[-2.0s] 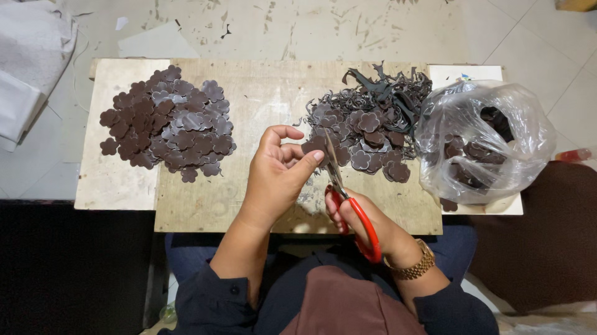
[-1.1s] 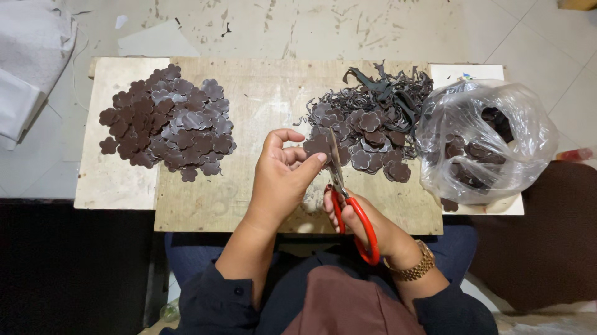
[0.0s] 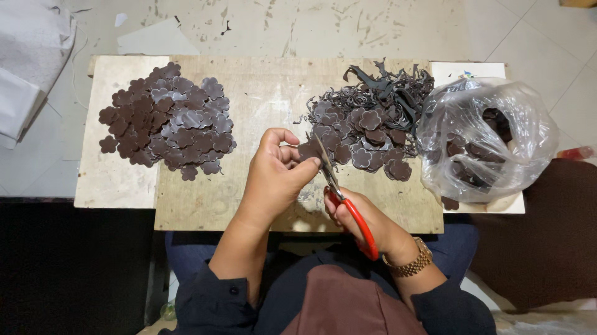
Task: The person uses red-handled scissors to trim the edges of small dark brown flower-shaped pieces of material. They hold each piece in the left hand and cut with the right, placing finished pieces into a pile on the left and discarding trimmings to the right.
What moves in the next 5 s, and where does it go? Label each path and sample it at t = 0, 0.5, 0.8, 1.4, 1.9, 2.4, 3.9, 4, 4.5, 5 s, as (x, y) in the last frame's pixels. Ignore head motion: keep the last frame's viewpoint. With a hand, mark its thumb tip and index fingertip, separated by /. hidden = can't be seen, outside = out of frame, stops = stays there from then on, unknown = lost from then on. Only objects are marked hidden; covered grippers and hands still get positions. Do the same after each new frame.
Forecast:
red-handled scissors: (340, 195) (336, 193) (334, 202) (329, 198) (325, 200) (323, 198) (327, 206) stops
dark brown flower-shaped piece: (311, 152) (308, 148) (310, 163) (308, 161) (307, 169) (310, 169) (303, 177) (303, 177) (301, 176) (294, 169)
left hand: (315, 162)/(297, 143) (312, 155)/(305, 147) (315, 167)/(315, 163) (309, 163)/(311, 160) (307, 167)/(307, 165) (307, 168)/(307, 168) (304, 170)/(305, 173) (304, 170)/(305, 174) (302, 170)/(303, 175) (301, 171)/(298, 166)
right hand: (338, 207)/(336, 217) (339, 204)/(330, 214) (338, 212)/(324, 221) (333, 210)/(317, 218) (329, 212)/(313, 222) (321, 204)/(311, 214) (328, 216)/(321, 226) (327, 216)/(321, 227) stops

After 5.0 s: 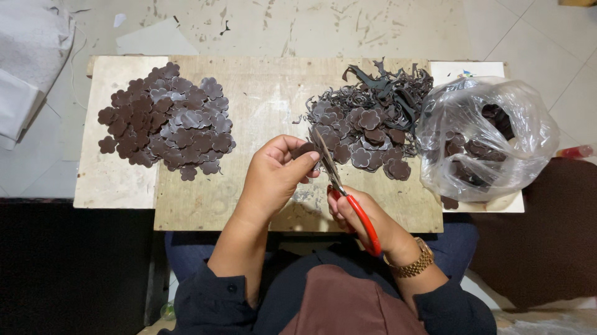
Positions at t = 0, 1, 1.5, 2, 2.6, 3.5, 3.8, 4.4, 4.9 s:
left hand: (314, 155)/(310, 150) (317, 157)/(306, 144) (318, 160)/(314, 147) (316, 161)/(312, 146) (316, 161)/(311, 147) (316, 156)/(296, 132) (316, 156)/(294, 132) (311, 153)/(290, 130) (309, 153)/(289, 131)
right hand: (340, 198)/(338, 214) (336, 210)/(330, 216) (335, 208)/(330, 214) (339, 208)/(328, 217) (338, 211)/(329, 219) (338, 206)/(325, 217) (335, 206)/(324, 215) stops

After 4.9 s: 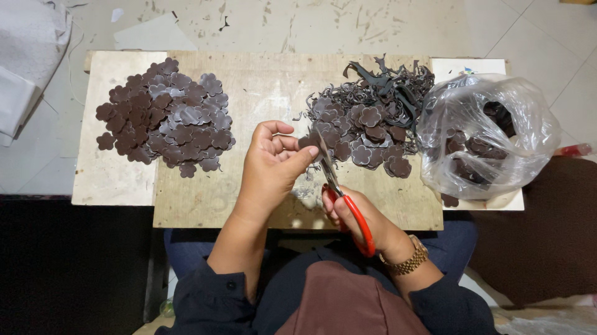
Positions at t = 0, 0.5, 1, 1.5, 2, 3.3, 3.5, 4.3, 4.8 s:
dark brown flower-shaped piece: (311, 145) (316, 150) (321, 160) (313, 159) (312, 160) (319, 158) (323, 165) (315, 165) (321, 169)
left hand: (312, 151)/(292, 130) (317, 154)/(297, 136) (322, 162)/(319, 155) (316, 166)/(308, 153) (316, 166)/(303, 153) (324, 167)/(316, 158) (325, 170)/(321, 165) stops
right hand: (337, 200)/(330, 214) (340, 204)/(329, 214) (345, 212)/(325, 218) (346, 215)/(333, 225) (343, 211)/(338, 223) (351, 212)/(339, 220) (354, 219)/(329, 224) (342, 208)/(334, 223) (345, 208)/(329, 221)

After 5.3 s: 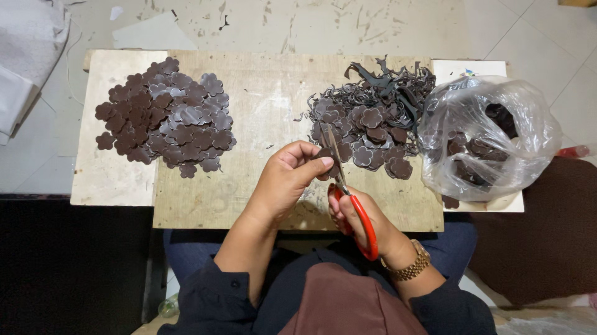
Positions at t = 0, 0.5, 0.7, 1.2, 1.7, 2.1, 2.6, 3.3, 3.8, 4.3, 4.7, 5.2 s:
dark brown flower-shaped piece: (326, 162) (314, 152) (316, 153) (317, 151) (313, 151) (313, 150) (313, 149) (313, 150) (312, 151) (311, 150) (312, 151) (317, 154)
left hand: (326, 162)/(324, 157) (317, 155)/(318, 151) (318, 154)/(319, 153) (320, 159)/(318, 144) (315, 155)/(315, 146) (321, 155)/(311, 143) (320, 155)/(310, 140) (320, 158)/(310, 136) (321, 157)/(310, 137) (320, 158)/(308, 137) (319, 158)/(307, 138) (323, 163)/(310, 140)
right hand: (344, 198)/(336, 212) (346, 193)/(339, 208) (342, 202)/(332, 210) (338, 202)/(333, 207) (343, 206)/(333, 211) (344, 207)/(332, 214) (346, 208)/(331, 214) (345, 206)/(330, 215) (344, 203)/(334, 216) (348, 202)/(339, 218) (348, 205)/(341, 220) (352, 207)/(339, 218)

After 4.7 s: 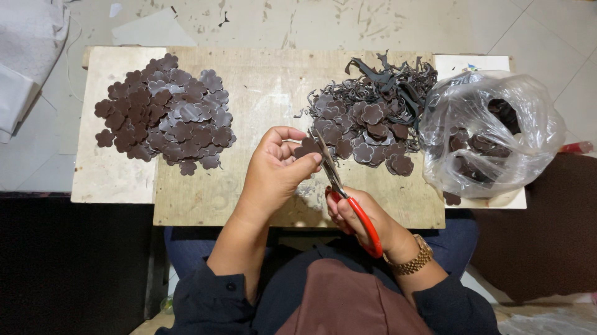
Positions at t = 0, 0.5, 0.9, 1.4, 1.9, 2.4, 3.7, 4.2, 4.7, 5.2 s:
left hand: (314, 156)/(303, 136) (318, 161)/(305, 138) (317, 160)/(303, 140) (318, 163)/(304, 144) (314, 159)/(300, 142) (312, 158)/(299, 142) stops

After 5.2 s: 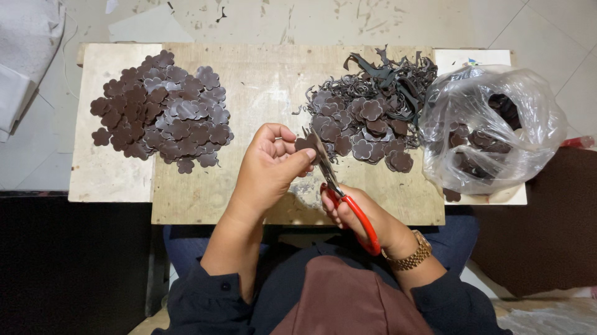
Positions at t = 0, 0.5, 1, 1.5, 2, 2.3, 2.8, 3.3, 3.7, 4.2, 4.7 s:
dark brown flower-shaped piece: (306, 146) (314, 152) (316, 153) (319, 158) (316, 155) (312, 156) (312, 156) (308, 159) (306, 159) (300, 160) (295, 153)
left hand: (310, 152)/(294, 137) (315, 157)/(312, 151) (314, 153)/(312, 151) (317, 157)/(316, 154) (315, 156)/(315, 152) (311, 152)/(312, 149) (308, 148)/(309, 146) (308, 155)/(309, 154) (306, 156)/(307, 154) (301, 155)/(303, 155) (298, 157)/(306, 149)
right hand: (343, 206)/(333, 214) (340, 209)/(322, 210) (343, 208)/(320, 209) (337, 197)/(313, 190) (333, 192)/(324, 203) (334, 193)/(328, 206) (333, 192)/(329, 207) (334, 201)/(329, 210) (331, 197)/(328, 210) (326, 198)/(325, 210) (329, 188)/(327, 205)

